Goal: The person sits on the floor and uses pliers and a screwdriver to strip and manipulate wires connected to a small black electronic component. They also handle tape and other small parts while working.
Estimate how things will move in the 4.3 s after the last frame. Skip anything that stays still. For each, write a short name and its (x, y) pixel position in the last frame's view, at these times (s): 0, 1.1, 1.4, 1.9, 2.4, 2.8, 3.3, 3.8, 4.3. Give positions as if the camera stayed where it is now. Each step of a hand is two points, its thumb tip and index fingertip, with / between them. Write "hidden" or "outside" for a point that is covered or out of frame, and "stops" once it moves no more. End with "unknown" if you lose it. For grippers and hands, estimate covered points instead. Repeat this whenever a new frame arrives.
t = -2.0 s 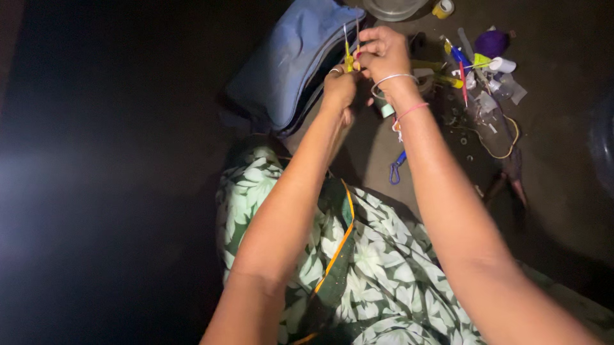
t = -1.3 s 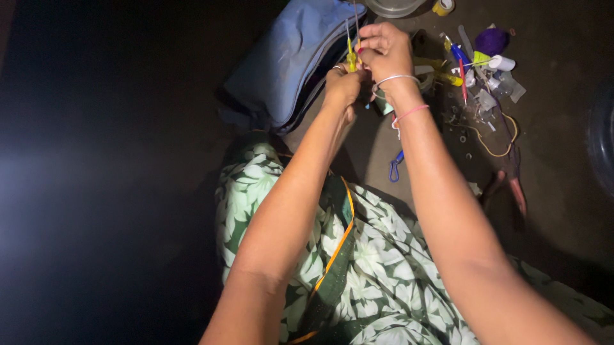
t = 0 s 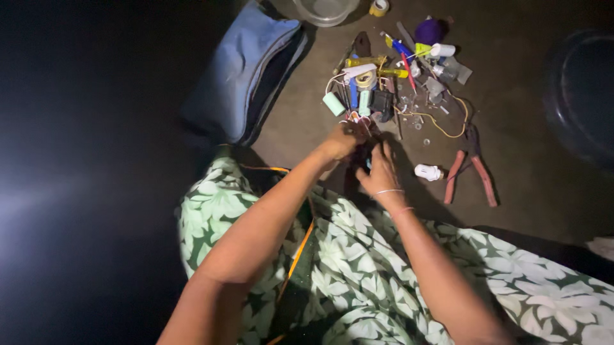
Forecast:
small yellow screwdriver: hidden hidden hidden hidden (352, 90) (336, 87) (351, 94) (368, 136) hidden
left hand: (365, 138)/(366, 132) (361, 137)/(360, 134) (361, 137)/(357, 130) (360, 138)/(358, 133) (360, 138)/(356, 132) (363, 138)/(357, 132) (361, 142)/(356, 135) (365, 139)/(350, 126) (370, 136)/(372, 134)
right hand: (359, 170)/(379, 142) (358, 177)/(368, 149) (357, 177)/(368, 146) (356, 177)/(367, 151) (355, 178)/(366, 155) (356, 178)/(365, 158) (359, 169)/(368, 152) (370, 161)/(372, 141) (379, 151)/(385, 121)

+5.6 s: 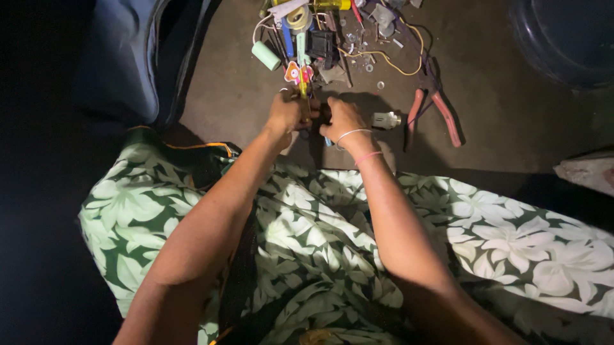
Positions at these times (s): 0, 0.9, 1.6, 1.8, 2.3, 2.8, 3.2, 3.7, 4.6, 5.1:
small yellow screwdriver: hidden hidden (310, 92) (310, 92) (303, 89) (295, 84) (289, 83) (288, 81) (291, 70) (291, 76)
black electronic component: (321, 45) (321, 45) (321, 45) (321, 45) (321, 45) (321, 45) (319, 44) (315, 43) (315, 78) (327, 82)
left hand: (307, 100)/(309, 93) (318, 104)/(312, 97) (317, 105)/(320, 101) (317, 103)/(317, 100) (315, 96)/(315, 98) (307, 93)/(308, 89) (304, 91)/(303, 85) (305, 93)/(300, 85) (304, 79)/(293, 57) (312, 56)/(296, 8)
right hand: (323, 127)/(329, 109) (328, 115)/(331, 106) (327, 113)/(327, 102) (326, 113)/(327, 100) (322, 110)/(322, 102) (340, 90)/(342, 73) (326, 68)/(332, 43) (308, 61)/(309, 27) (327, 97)/(314, 66) (328, 73)/(332, 38)

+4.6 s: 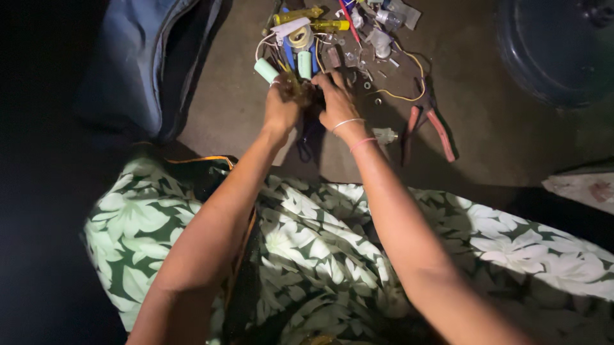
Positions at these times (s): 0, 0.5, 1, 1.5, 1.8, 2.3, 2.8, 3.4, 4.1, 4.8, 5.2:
large translucent yellow screwdriver: (296, 15) (296, 15) (300, 5) outside stops
purple ball: hidden hidden hidden hidden hidden outside outside outside outside (335, 32) (344, 20)
clear tape roll: (299, 37) (302, 31) (305, 25) (304, 40) (310, 51) stops
black electronic component: (318, 96) (329, 101) (341, 107) stops
mint green capacitor: (267, 71) (262, 65) (259, 58) hidden hidden hidden hidden hidden hidden hidden hidden
mint green capacitor: (304, 64) (307, 59) (307, 53) (302, 68) (298, 72) (290, 70) (286, 61) stops
blue pen: hidden hidden outside outside outside outside outside outside outside (312, 19) (312, 19)
left hand: (305, 94)/(294, 72) (314, 72)/(299, 27) (315, 66)/(294, 16) (309, 87)/(287, 40) (304, 96)/(282, 48) (284, 87)/(273, 56) (283, 79)/(270, 56) (284, 78)/(273, 54) (281, 71)/(271, 51) stops
right hand: (327, 111)/(315, 82) (328, 88)/(333, 55) (320, 62)/(325, 18) (314, 81)/(320, 37) (316, 89)/(322, 51) (321, 100)/(324, 70) (374, 31)/(371, 21) outside (345, 16)/outside (329, 58)/(335, 11) (345, 23)/outside

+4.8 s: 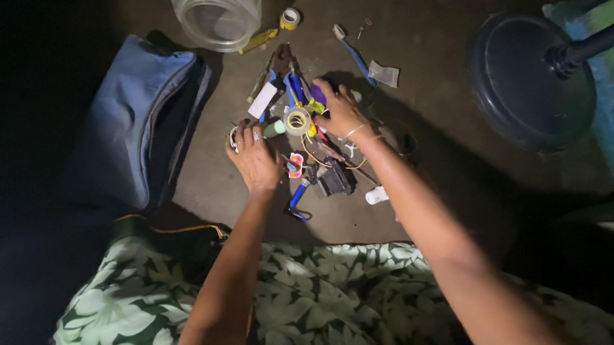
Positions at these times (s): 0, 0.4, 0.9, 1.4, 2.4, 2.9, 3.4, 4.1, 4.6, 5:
large translucent yellow screwdriver: (258, 40) (258, 40) (258, 40) (257, 44) (266, 80) (276, 98) (293, 107) (303, 127) stops
purple ball: (319, 92) (326, 80) (360, 101) stops
clear tape roll: (297, 121) (297, 121) (297, 121) (297, 121) (297, 121) (297, 121) (297, 121) (297, 121) (297, 121) (314, 178)
mint green capacitor: (274, 129) (274, 129) (274, 129) (274, 129) (274, 129) (274, 129) (280, 143) (290, 153) (284, 165) (284, 165)
blue-handled pliers: (282, 75) (282, 75) (282, 75) (282, 75) (287, 89) (294, 108) (308, 117) (319, 136) stops
clear tester screwdriver: (259, 82) (259, 82) (259, 82) (259, 82) (258, 103) (259, 112) (262, 112) (269, 127) stops
left hand: (272, 142)/(259, 124) (271, 143)/(259, 127) (278, 153)/(261, 128) (277, 147)/(261, 126) (278, 150)/(263, 130) (275, 150)/(259, 131) (275, 154)/(267, 137) (291, 175)/(281, 151) (301, 209)/(296, 181) (309, 194)/(302, 171)
right hand: (317, 122)/(318, 80) (329, 90)/(325, 67) (295, 60)/(293, 15) (275, 64)/(273, 30) (284, 78)/(278, 66) (299, 104)/(293, 87) (313, 123)/(313, 100) (321, 176)/(317, 155) (345, 193)/(336, 181) (342, 184)/(336, 169)

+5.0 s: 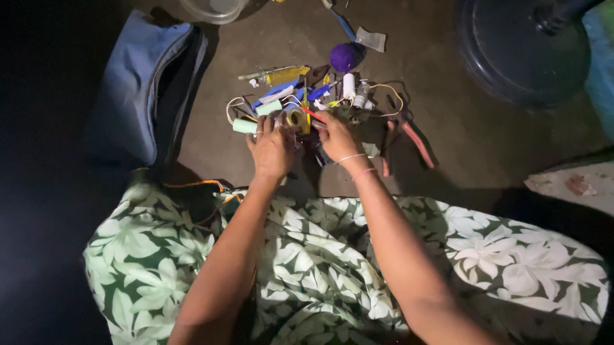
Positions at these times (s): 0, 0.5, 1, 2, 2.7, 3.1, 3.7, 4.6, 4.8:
bright yellow screwdriver: (306, 115) (306, 115) (308, 97) (313, 104) (315, 113) (315, 109) (315, 108) (304, 109) (303, 109)
left hand: (291, 137)/(284, 115) (292, 126)/(285, 97) (305, 121)/(302, 95) (304, 115)/(299, 101) (300, 120)/(297, 110) (299, 118)/(293, 107) (297, 118)/(292, 106) (290, 111)/(294, 107) (292, 116)/(295, 110)
right hand: (323, 128)/(317, 113) (316, 130)/(309, 114) (316, 130)/(310, 114) (310, 123)/(311, 115) (315, 127)/(316, 113) (317, 128)/(313, 114) (314, 123)/(315, 108) (304, 130)/(304, 111) (303, 130)/(303, 109)

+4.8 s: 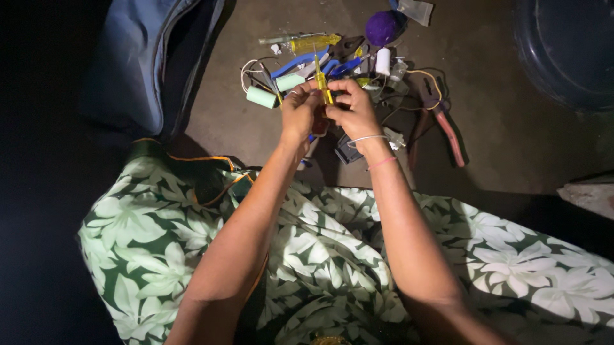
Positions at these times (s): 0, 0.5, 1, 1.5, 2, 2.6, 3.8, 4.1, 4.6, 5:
small yellow screwdriver: (283, 120) (283, 120) (283, 120) (283, 120) (283, 120) (295, 139) (312, 82) (310, 81) (299, 84) (295, 88)
bright yellow screwdriver: (322, 86) (319, 87) (297, 88) (291, 87) (273, 77) (263, 78) (295, 82) (296, 83) (292, 83) (286, 84)
pink and orange cartoon cutout: hidden hidden (318, 128) (319, 128) (341, 120) (344, 120) hidden hidden hidden hidden
left hand: (316, 94)/(320, 87) (319, 92)/(320, 85) (294, 88)/(297, 81) (286, 87)/(290, 82) (273, 82)/(278, 81) (271, 83)/(271, 84) (305, 88)/(303, 79) (308, 86)/(304, 79) (307, 90)/(304, 83) (302, 89)/(297, 79)
right hand: (327, 111)/(329, 88) (326, 111)/(328, 92) (337, 102)/(338, 87) (332, 130)/(334, 119) (352, 108)/(348, 100) (312, 146)/(312, 144) (322, 109)/(319, 103) (321, 108)/(319, 103) (318, 116)/(318, 108) (321, 107)/(323, 103)

